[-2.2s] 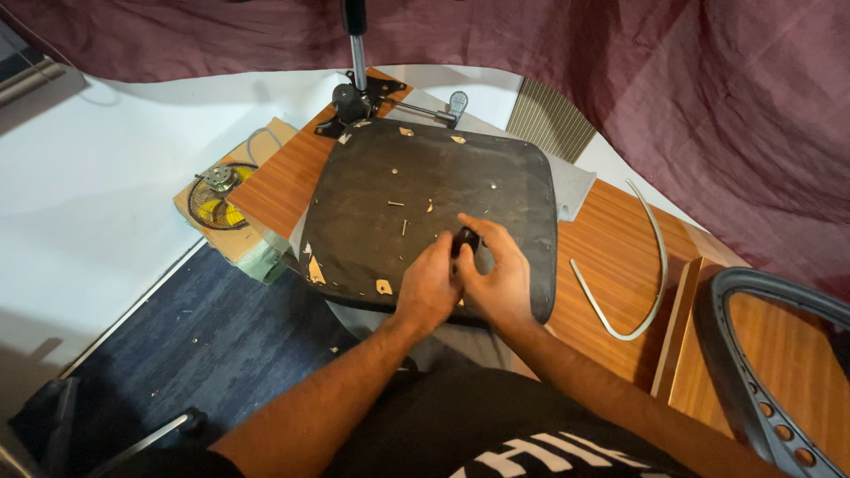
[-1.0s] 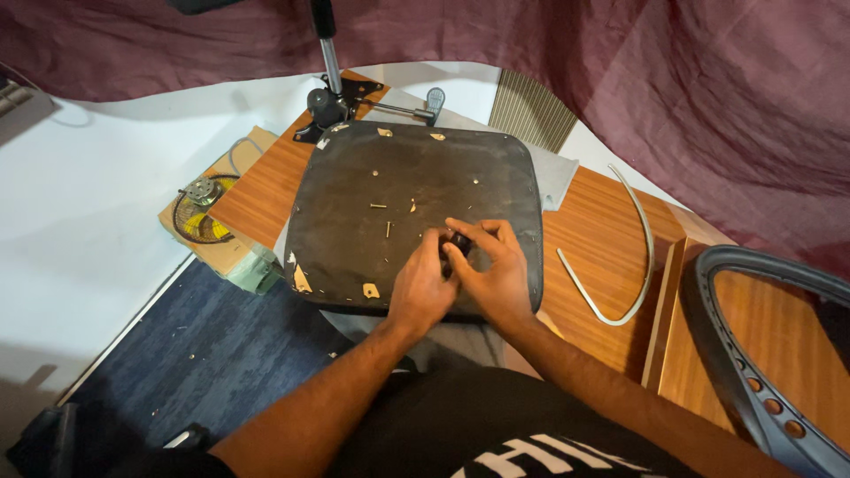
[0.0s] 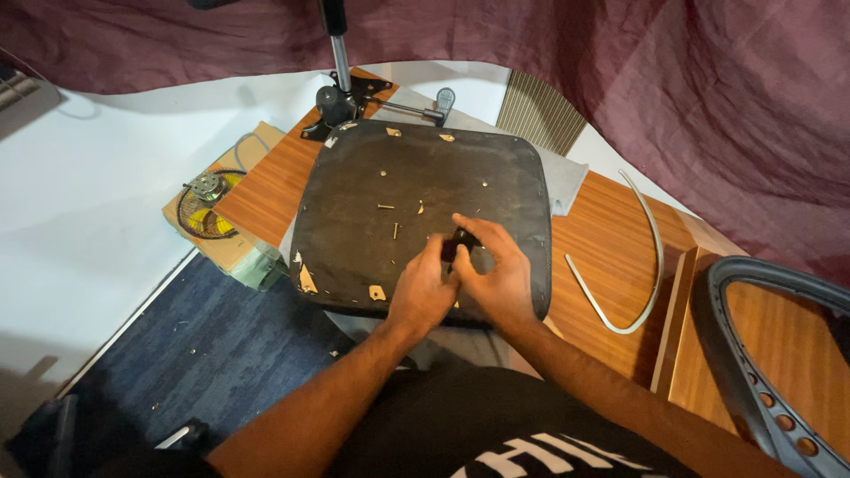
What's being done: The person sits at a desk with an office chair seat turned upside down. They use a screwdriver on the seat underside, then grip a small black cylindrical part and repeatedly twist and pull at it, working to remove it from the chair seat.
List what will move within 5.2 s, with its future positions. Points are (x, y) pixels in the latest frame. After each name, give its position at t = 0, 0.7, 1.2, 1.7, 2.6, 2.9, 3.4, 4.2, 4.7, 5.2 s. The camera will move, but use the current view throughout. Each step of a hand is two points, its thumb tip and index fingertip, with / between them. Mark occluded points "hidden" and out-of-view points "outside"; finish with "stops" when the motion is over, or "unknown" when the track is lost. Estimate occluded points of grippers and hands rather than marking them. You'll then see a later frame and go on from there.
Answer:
black-handled screwdriver: (457, 244) (456, 248) (454, 248) (451, 249) (458, 247) (461, 249) (462, 250) (465, 261) stops
left hand: (465, 259)/(451, 243) (459, 255)/(443, 247) (460, 257)/(445, 243) (459, 265)/(447, 243) (462, 265)/(453, 253) (465, 265)/(453, 257) (455, 289)/(446, 263) (446, 303)/(447, 298) stops

